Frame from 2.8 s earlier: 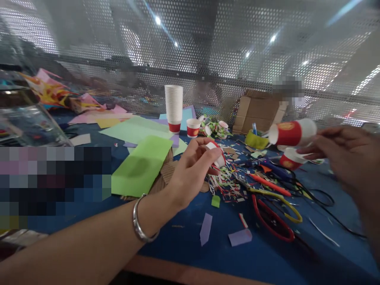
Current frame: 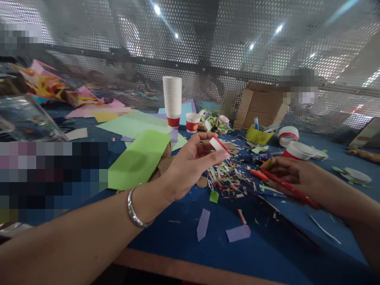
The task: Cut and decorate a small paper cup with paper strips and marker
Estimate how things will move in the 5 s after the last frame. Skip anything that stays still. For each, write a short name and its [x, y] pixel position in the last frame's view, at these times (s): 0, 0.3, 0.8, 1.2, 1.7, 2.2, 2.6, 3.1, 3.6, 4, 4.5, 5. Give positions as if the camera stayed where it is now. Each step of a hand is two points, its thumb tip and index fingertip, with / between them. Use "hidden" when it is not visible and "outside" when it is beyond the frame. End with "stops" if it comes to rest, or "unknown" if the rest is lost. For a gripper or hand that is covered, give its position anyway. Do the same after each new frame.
shallow white paper cup base with red edge: [220, 147] [220, 148] [228, 156] [232, 160] [230, 159] [232, 162] [229, 159] [228, 158] [228, 158] [228, 159] [227, 159] [227, 156]
scissors with red and yellow handles: [275, 177] [281, 167] [261, 187] [265, 190] [267, 192] [271, 192] [266, 191] [267, 190] [267, 191] [267, 189] [264, 186] [271, 188]
left hand: [229, 151]/[217, 140] [225, 148]/[219, 143] [238, 163]/[225, 149] [246, 170]/[230, 155] [247, 171]/[228, 152] [236, 164]/[227, 152] [237, 165]/[222, 153] [236, 163]/[221, 153] [239, 165]/[222, 153] [240, 165]/[221, 154] [241, 166]/[220, 155] [224, 155]/[223, 148]
right hand: [266, 184]/[260, 172] [284, 177]/[270, 166] [246, 193]/[246, 172] [242, 194]/[244, 180] [243, 193]/[245, 189] [246, 194]/[251, 192] [248, 191]/[256, 199] [244, 192]/[252, 193] [246, 193]/[253, 195] [246, 189]/[253, 193] [244, 190]/[251, 192] [249, 191]/[251, 192]

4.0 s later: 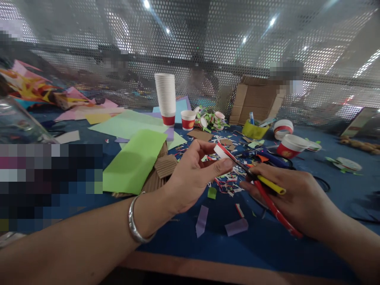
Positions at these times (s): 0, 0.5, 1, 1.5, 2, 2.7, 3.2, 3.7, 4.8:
left hand: [236, 161]/[217, 150] [236, 161]/[216, 152] [220, 151]/[218, 144] [230, 156]/[219, 150] [231, 158]/[219, 153] [234, 161]/[218, 156] [237, 163]/[218, 154] [227, 156]/[218, 148] [236, 162]/[219, 151]

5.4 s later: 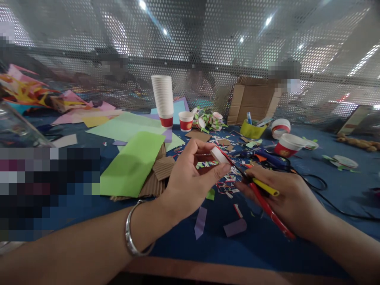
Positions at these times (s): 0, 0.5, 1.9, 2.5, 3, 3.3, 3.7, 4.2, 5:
shallow white paper cup base with red edge: [221, 157] [221, 156] [222, 158] [222, 159] [225, 164] [218, 154] [219, 154] [225, 158] [228, 156]
scissors with red and yellow handles: [256, 186] [260, 187] [256, 186] [255, 186] [257, 184] [265, 173] [256, 178] [257, 184] [262, 186]
left hand: [234, 165]/[215, 152] [229, 159]/[218, 146] [235, 163]/[219, 149] [236, 164]/[219, 151] [235, 167]/[224, 153] [222, 154]/[215, 143] [220, 154]/[223, 147] [226, 156]/[231, 153] [231, 157]/[231, 151]
right hand: [237, 185]/[250, 191] [241, 185]/[251, 191] [236, 186]/[247, 189] [236, 183]/[247, 188] [238, 182]/[252, 189] [242, 175]/[253, 178] [235, 191]/[241, 174] [234, 193]/[246, 185] [237, 189]/[245, 181]

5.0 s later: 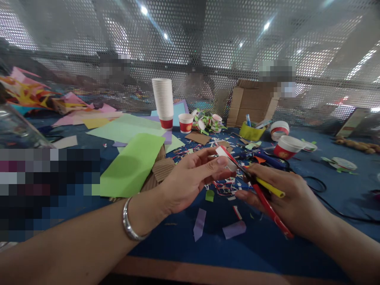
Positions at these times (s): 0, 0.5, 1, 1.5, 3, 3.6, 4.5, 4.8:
shallow white paper cup base with red edge: [226, 158] [227, 159] [225, 157] [225, 158] [223, 162] [222, 162] stops
left hand: [230, 158]/[230, 152] [233, 162]/[228, 149] [235, 163]/[226, 148] [234, 166]/[225, 149] [230, 163]/[220, 153] [230, 164]/[220, 154] [232, 164]/[211, 152] [223, 156]/[219, 155]
right hand: [236, 191]/[243, 182] [239, 189]/[247, 187] [240, 186]/[250, 192] [237, 189]/[248, 191] [237, 187]/[253, 195] [236, 186]/[253, 194] [236, 188]/[247, 193] [236, 188]/[247, 193]

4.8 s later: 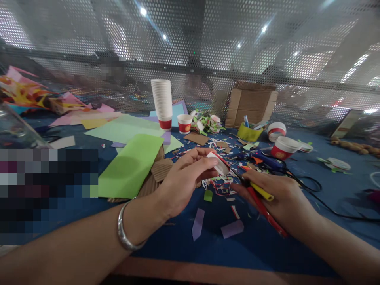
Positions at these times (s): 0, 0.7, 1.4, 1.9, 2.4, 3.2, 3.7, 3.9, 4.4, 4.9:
shallow white paper cup base with red edge: [218, 163] [221, 165] [218, 162] [220, 164] [219, 161] [215, 159] [210, 164] [216, 171] [221, 171] [225, 174]
scissors with red and yellow handles: [253, 189] [256, 191] [254, 189] [255, 190] [256, 188] [263, 180] [263, 180] [256, 182] [252, 184] [258, 187]
left hand: [221, 156]/[218, 156] [230, 165]/[220, 155] [231, 165]/[217, 155] [233, 167]/[216, 155] [230, 163]/[221, 154] [211, 151]/[220, 151] [206, 151]/[228, 163] [212, 153]/[229, 171] [215, 152]/[232, 175] [219, 152]/[236, 179]
right hand: [234, 188]/[245, 193] [235, 188]/[248, 195] [234, 189]/[249, 195] [237, 185]/[245, 191] [238, 186]/[245, 190] [238, 177]/[251, 182] [240, 176]/[251, 183] [237, 182]/[245, 183] [240, 185]/[240, 177] [243, 182]/[247, 185]

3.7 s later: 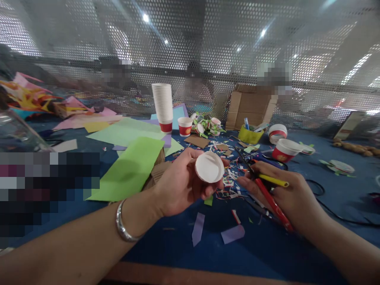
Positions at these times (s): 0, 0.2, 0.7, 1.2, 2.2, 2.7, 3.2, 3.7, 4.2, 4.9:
shallow white paper cup base with red edge: [210, 168] [216, 175] [221, 175] [224, 178] [224, 182] [227, 174] [230, 178] [231, 179] [233, 186] [234, 191]
scissors with red and yellow handles: [263, 184] [257, 186] [253, 187] [259, 191] [259, 195] [260, 189] [260, 190] [262, 193] [263, 196] [266, 201]
left hand: [206, 154]/[228, 166] [212, 157]/[229, 174] [215, 155]/[231, 179] [218, 156]/[236, 183] [217, 153]/[236, 194] [242, 192]/[225, 168] [245, 201]/[226, 174] [245, 195]/[229, 177] [244, 205]/[229, 184] [240, 204]/[246, 190]
right hand: [240, 179]/[252, 186] [237, 186]/[246, 186] [240, 189]/[240, 180] [244, 186]/[247, 189] [259, 184]/[250, 190] [251, 180]/[250, 187] [251, 182]/[247, 187] [259, 183]/[250, 190] [252, 190]/[245, 187] [257, 194]/[247, 194]

